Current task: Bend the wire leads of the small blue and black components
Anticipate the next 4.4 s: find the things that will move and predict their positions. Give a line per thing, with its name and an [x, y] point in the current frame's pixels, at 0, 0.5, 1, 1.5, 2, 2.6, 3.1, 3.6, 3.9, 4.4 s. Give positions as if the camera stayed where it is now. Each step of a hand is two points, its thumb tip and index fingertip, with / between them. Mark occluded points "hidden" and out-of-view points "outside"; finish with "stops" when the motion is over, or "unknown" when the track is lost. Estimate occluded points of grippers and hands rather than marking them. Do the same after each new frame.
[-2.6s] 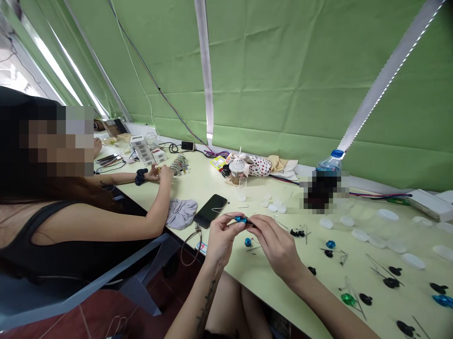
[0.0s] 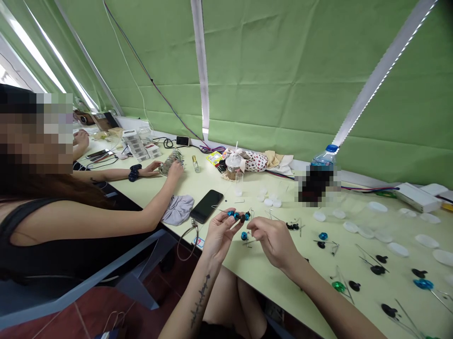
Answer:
blue and black component with wire lead: [235, 216] [233, 215] [235, 217] [233, 218] [229, 217] [229, 216] stops
left hand: [235, 218]/[234, 211] [234, 218]/[231, 212] [232, 218]/[232, 212] [232, 218]/[230, 213] [229, 218]/[226, 211] stops
right hand: [256, 234]/[246, 226] [263, 241]/[242, 220] [260, 236]/[248, 229] [260, 247]/[243, 227] [257, 243]/[244, 225] [253, 241]/[241, 227] [250, 242]/[240, 233] [250, 244]/[239, 225] [248, 248]/[237, 223] [247, 244]/[240, 226]

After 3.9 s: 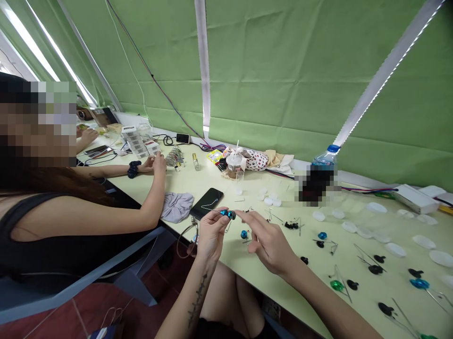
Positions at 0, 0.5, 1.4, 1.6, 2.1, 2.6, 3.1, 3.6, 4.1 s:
blue and black component with wire lead: [227, 214] [227, 214] [234, 219] [238, 225] [240, 226] [223, 215] [243, 221] [247, 226] [234, 212]
left hand: [229, 216]/[224, 209] [230, 216]/[224, 209] [237, 223]/[233, 214] [242, 228]/[238, 220] [243, 229]/[241, 222] [225, 214]/[228, 210] [248, 228]/[247, 216] [251, 234]/[253, 225] [238, 223]/[239, 212]
right hand: [251, 247]/[238, 222] [250, 242]/[241, 224] [242, 229]/[241, 217] [246, 228]/[244, 225] [246, 227]/[241, 238] [240, 232]/[246, 247] [255, 217]/[251, 209] [256, 209]/[253, 204] [246, 194]/[242, 198]

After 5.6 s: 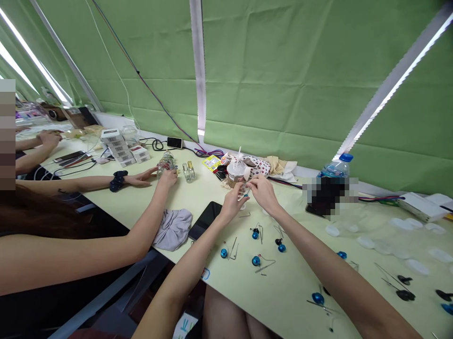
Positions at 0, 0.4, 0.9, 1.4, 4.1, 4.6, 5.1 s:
blue and black component with wire lead: [244, 193] hidden hidden hidden [246, 205] stops
left hand: [248, 198]/[246, 185] [241, 193]/[241, 177] [243, 194]/[244, 179] [247, 199]/[243, 183] unknown
right hand: [249, 182]/[246, 187] [252, 205]/[248, 208] [256, 212]/[250, 215] [260, 185]/[259, 187] [247, 196]/[246, 194] [246, 198]/[248, 196] [245, 191]/[245, 186]

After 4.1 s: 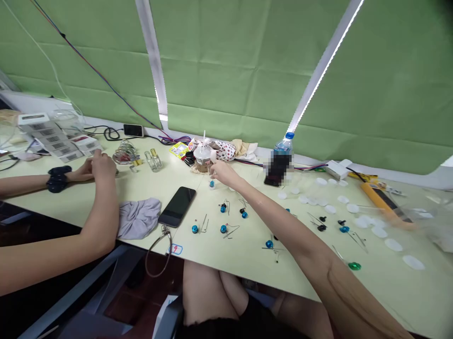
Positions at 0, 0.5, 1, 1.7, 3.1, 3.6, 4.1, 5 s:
white plastic cap: hidden hidden hidden hidden [237, 184] hidden hidden [212, 163]
right hand: [212, 178]/[212, 176] [211, 180]/[213, 178] [210, 173]/[209, 169] [234, 174]/[236, 170] [205, 233]/[202, 235] [225, 195]/[226, 192] [217, 172]/[218, 169] [213, 170]/[205, 163]

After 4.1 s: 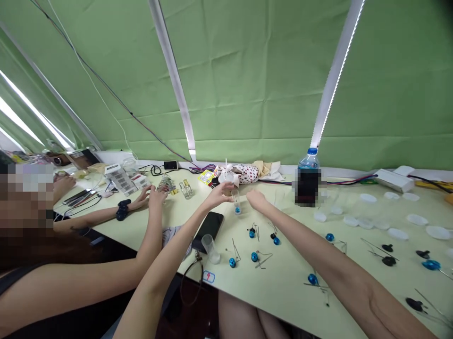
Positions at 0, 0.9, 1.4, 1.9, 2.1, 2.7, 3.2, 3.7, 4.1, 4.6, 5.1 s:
blue and black component with wire lead: [237, 210] [238, 207] [239, 206] [245, 202] stops
clear plastic tube: [236, 202] [237, 200] [238, 199] [245, 194] stops
white plastic cap: hidden [235, 188] [236, 186] [243, 181] [243, 182] [244, 187] stops
left hand: [235, 201]/[234, 184] [241, 199]/[240, 199] [240, 197]/[240, 195] [186, 224]/[187, 218] [219, 270]/[223, 263] [233, 268]/[233, 262] [232, 268]/[231, 261] [228, 267]/[225, 261] [229, 269]/[224, 258] [231, 268]/[231, 265] [230, 269]/[230, 265]
right hand: [242, 195]/[243, 192] [237, 194]/[230, 188] [238, 192]/[232, 185] [244, 191]/[239, 183] [244, 194]/[239, 184] [240, 251]/[239, 254] [239, 254]/[237, 256] [240, 240]/[238, 241] [237, 244]/[235, 249] stops

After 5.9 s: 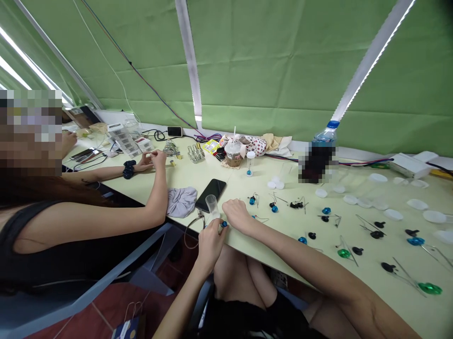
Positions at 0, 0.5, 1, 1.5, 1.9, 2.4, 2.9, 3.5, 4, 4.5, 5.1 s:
short metal pin: hidden hidden hidden [230, 204] [233, 208] [233, 218] hidden hidden hidden hidden hidden
left hand: [224, 227]/[224, 224] [227, 228]/[226, 227] [229, 228]/[228, 224] [228, 225]/[228, 222] [229, 226]/[231, 222] [232, 227]/[231, 222] [232, 228]/[233, 223] [228, 226]/[229, 223] [226, 227]/[227, 220] [220, 226]/[216, 219] [234, 224]/[236, 222]
right hand: [229, 212]/[227, 212] [230, 210]/[231, 210] [234, 203]/[235, 203] [232, 199]/[231, 206] [237, 204]/[237, 210] [234, 213]/[235, 215] [232, 220]/[231, 221] [240, 213]/[238, 215] [240, 203]/[235, 204] [227, 209]/[229, 208] [233, 199]/[233, 201]

